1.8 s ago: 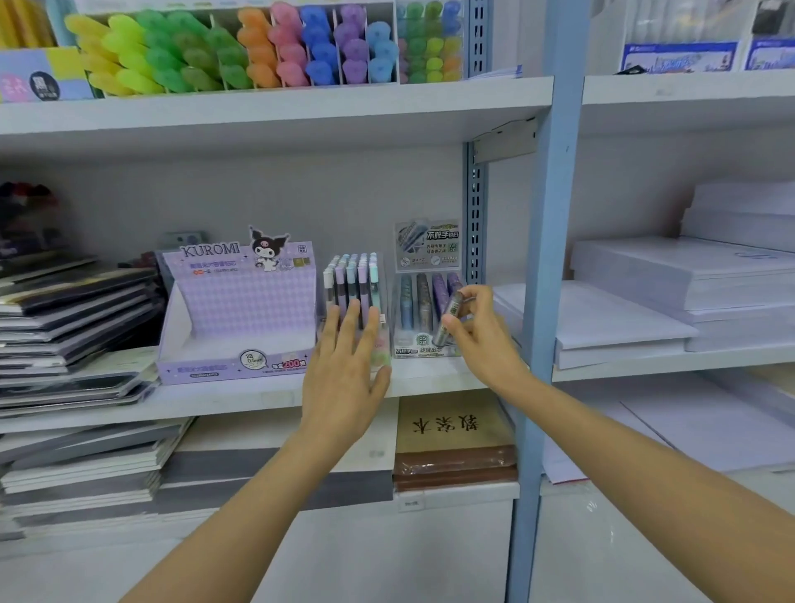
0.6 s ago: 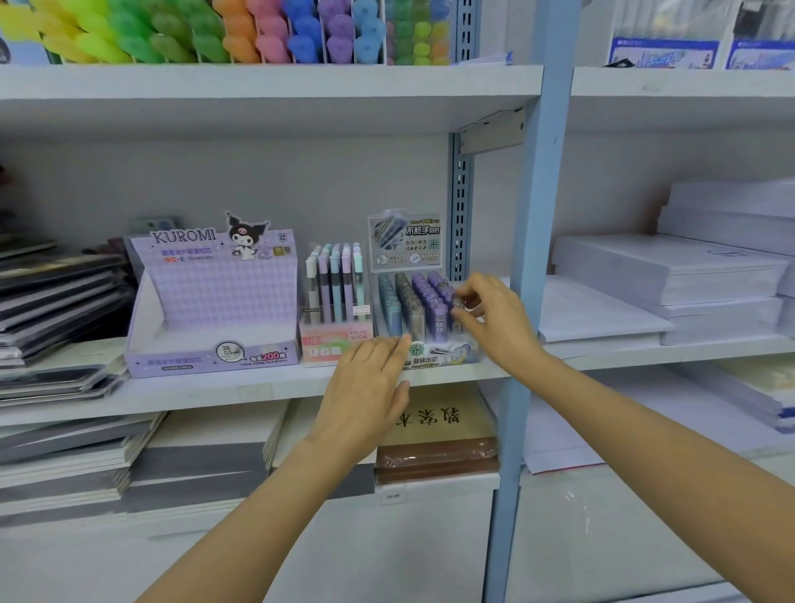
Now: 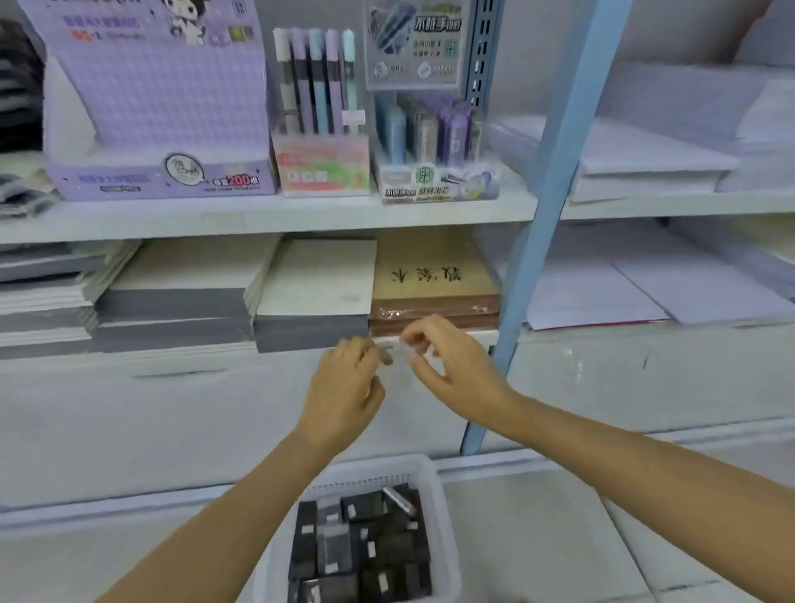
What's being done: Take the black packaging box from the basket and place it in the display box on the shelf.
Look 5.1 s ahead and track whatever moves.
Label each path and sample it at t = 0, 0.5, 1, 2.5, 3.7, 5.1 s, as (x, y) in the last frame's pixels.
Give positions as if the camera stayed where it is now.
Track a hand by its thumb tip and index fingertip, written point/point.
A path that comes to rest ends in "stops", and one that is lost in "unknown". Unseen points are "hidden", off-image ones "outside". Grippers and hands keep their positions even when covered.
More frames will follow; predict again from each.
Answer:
grey translucent pen: (399, 501) (399, 501) (367, 491) (296, 415) (492, 124) (483, 133)
black box with purple artwork: hidden hidden (385, 523) (325, 435) (349, 224) (108, 105)
black box with red artwork: hidden hidden hidden hidden (308, 194) outside
left hand: (370, 380)/(384, 363) (390, 506)/(408, 479) (368, 497)/(369, 492) (329, 427)/(304, 423) (358, 202)/(355, 185) outside/(36, 78)
right hand: (411, 352)/(404, 337) (427, 503)/(424, 485) (389, 538)/(386, 507) (333, 404)/(334, 384) (508, 92)/(498, 92) (131, 119)/(129, 121)

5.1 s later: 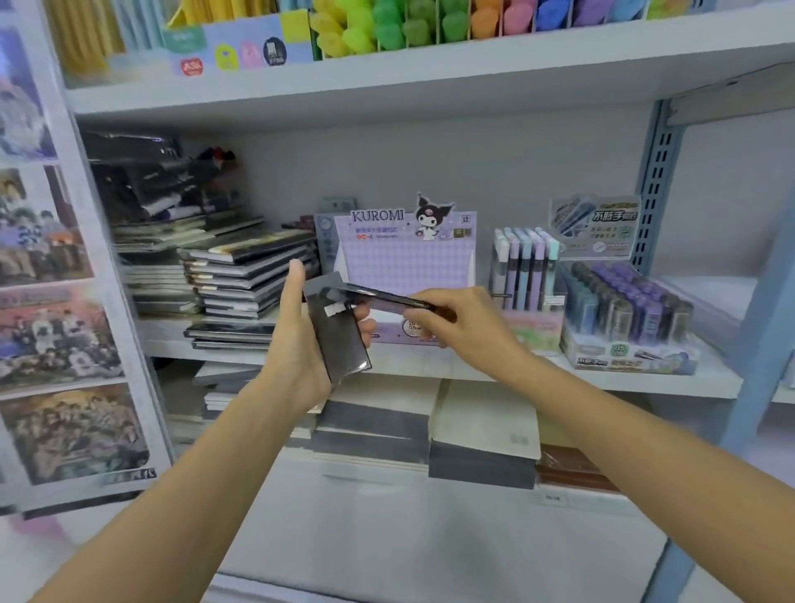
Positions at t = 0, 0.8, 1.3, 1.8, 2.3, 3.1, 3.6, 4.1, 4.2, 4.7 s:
black box with purple artwork: (395, 300) (365, 257) (360, 270) (358, 276) (358, 289) hidden hidden hidden hidden hidden
black box with red artwork: (337, 329) (302, 306) (296, 300) (298, 300) (331, 297) (359, 277) stops
left hand: (313, 260)/(367, 289) (292, 276)/(322, 282) (305, 288)/(296, 267) (306, 289)/(298, 266) (337, 289)/(314, 269) (363, 364)/(364, 321) (354, 373)/(361, 330) outside outside outside
right hand: (409, 311)/(403, 308) (370, 230)/(368, 218) (363, 253)/(363, 245) (360, 258)/(358, 248) (333, 266)/(334, 268) (357, 255)/(359, 253) (360, 286)/(356, 263) outside outside outside

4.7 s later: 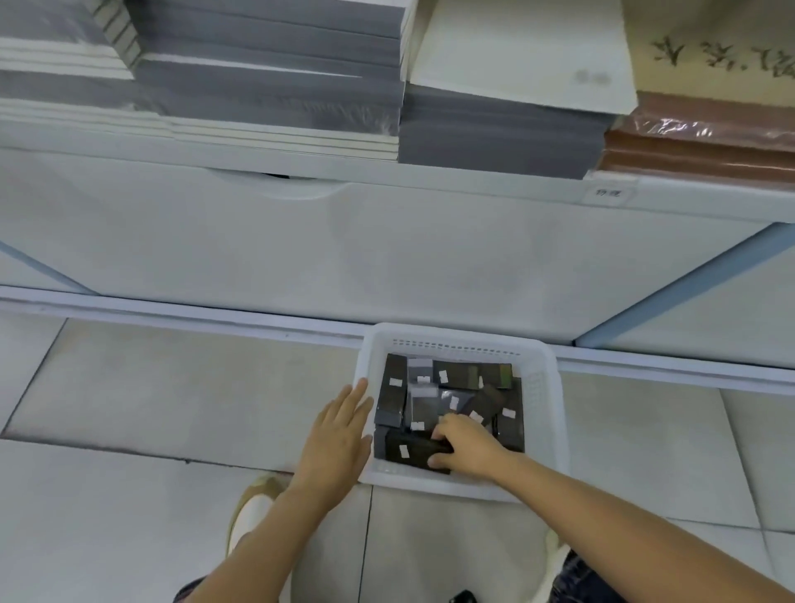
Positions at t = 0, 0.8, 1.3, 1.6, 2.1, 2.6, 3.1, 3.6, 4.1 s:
black box with fiery artwork: (415, 450) (365, 388) (347, 404) (346, 390) (281, 298) hidden hidden hidden hidden
purple Kuromi box: (424, 414) (424, 414) (428, 417) (424, 381) (344, 261) hidden hidden hidden hidden
left hand: (371, 424)/(372, 385) (364, 370)/(363, 362) (356, 381)/(351, 378) (371, 371)/(356, 370) (333, 255)/(336, 263) unknown
right hand: (427, 458)/(432, 446) (401, 389)/(420, 374) (424, 400)/(436, 385) (422, 358)/(417, 350) (405, 272)/(367, 239) unknown

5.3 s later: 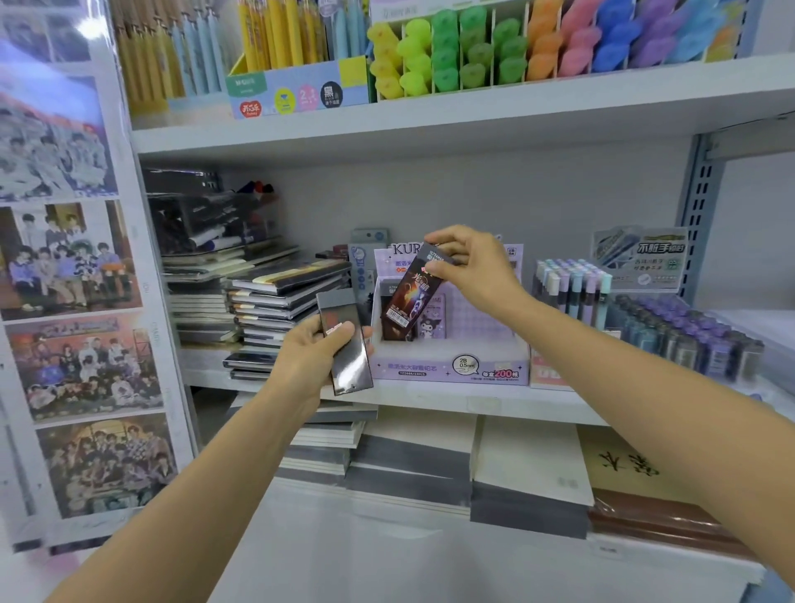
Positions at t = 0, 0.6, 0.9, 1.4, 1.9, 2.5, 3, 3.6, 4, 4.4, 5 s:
black box with fiery artwork: (414, 287) (395, 311) (390, 311) (399, 324) (399, 324) (399, 324) hidden hidden hidden hidden hidden
black box with purple artwork: (345, 342) (346, 351) (346, 354) (362, 349) (393, 318) (414, 296) (396, 317) stops
left hand: (348, 325)/(355, 320) (351, 336)/(357, 328) (351, 339)/(358, 331) (371, 336)/(367, 330) (388, 309)/(407, 337) (398, 398)/(393, 342) (390, 401)/(393, 349) (390, 414)/(395, 363) outside outside outside
right hand: (428, 267)/(426, 240) (398, 290)/(388, 270) (389, 290)/(388, 275) (388, 284)/(383, 276) (411, 266)/(406, 267) (425, 282)/(415, 252) (397, 303)/(382, 277) (407, 320)/(400, 291) (459, 594)/(452, 597) outside outside

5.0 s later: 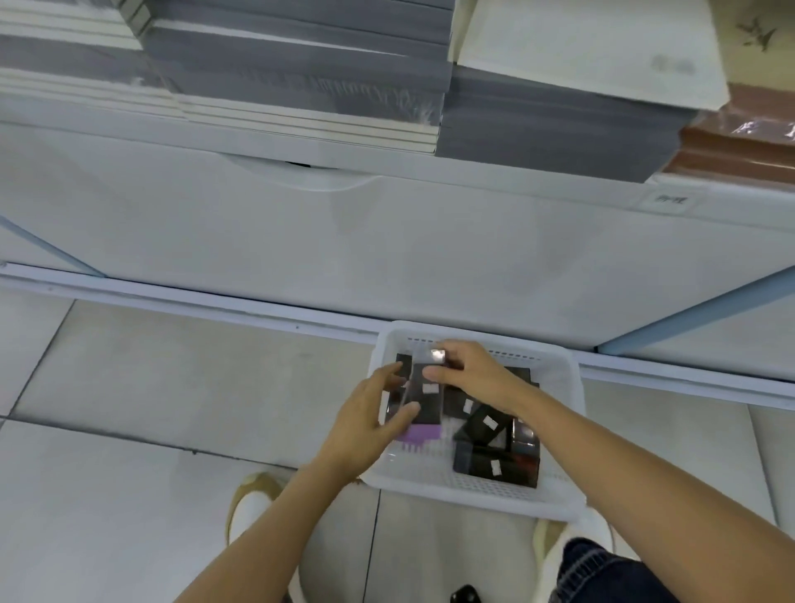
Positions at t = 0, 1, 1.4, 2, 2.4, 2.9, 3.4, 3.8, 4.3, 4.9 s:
black box with dark gold artwork: (400, 379) (404, 384) (381, 311) (255, 55) hidden hidden hidden hidden hidden hidden
purple Kuromi box: (424, 398) (354, 383) (329, 316) outside hidden hidden hidden hidden hidden hidden
left hand: (420, 404)/(408, 367) (365, 386)/(360, 378) (372, 310)/(374, 304) (201, 43)/(217, 79) unknown
right hand: (421, 372)/(416, 363) (405, 385)/(409, 383) (384, 315)/(378, 313) (316, 152)/(216, 5) unknown

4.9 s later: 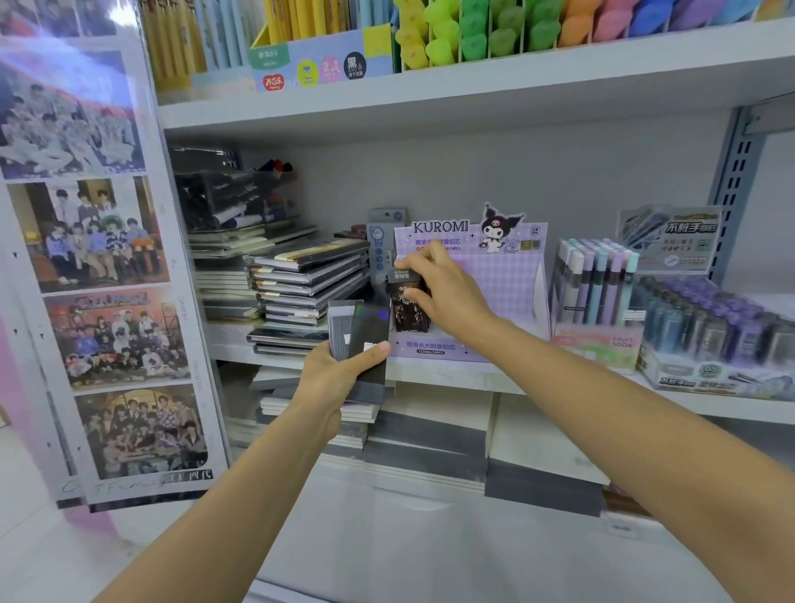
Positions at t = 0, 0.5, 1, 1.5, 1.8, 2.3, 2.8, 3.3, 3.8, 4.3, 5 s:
black box with dark gold artwork: (409, 302) (422, 277) (422, 277) (422, 277) hidden hidden hidden hidden hidden hidden hidden
black box with orange artwork: (369, 352) (416, 351) (434, 357) (442, 346) (435, 372) (410, 291) (392, 306) (444, 302) stops
purple Kuromi box: (343, 329) (372, 331) (356, 333) (358, 326) (365, 332) (349, 328) (354, 332) (384, 334) (412, 324) (427, 310) (473, 262)
purple Kuromi box: hidden hidden hidden (332, 304) (346, 317) (314, 338) (319, 340) (346, 337) (356, 326) (375, 316) (387, 307)
left hand: (390, 345)/(373, 342) (412, 327)/(403, 331) (388, 310)/(388, 329) (405, 328)/(378, 316) (404, 341)/(381, 322) (348, 333)/(336, 323) (352, 338)/(338, 328) (382, 342)/(371, 329) (386, 306)/(383, 315) (418, 314)/(404, 302) (401, 326)/(386, 299)
right hand: (405, 291)/(401, 264) (407, 291)/(412, 264) (431, 329)/(413, 298) (414, 322)/(414, 322) (412, 288)/(408, 261) (425, 258)/(431, 242) (399, 282)/(398, 261) (411, 273)/(410, 255) (447, 330)/(432, 301) (463, 305)/(450, 328) (488, 251)/(500, 231)

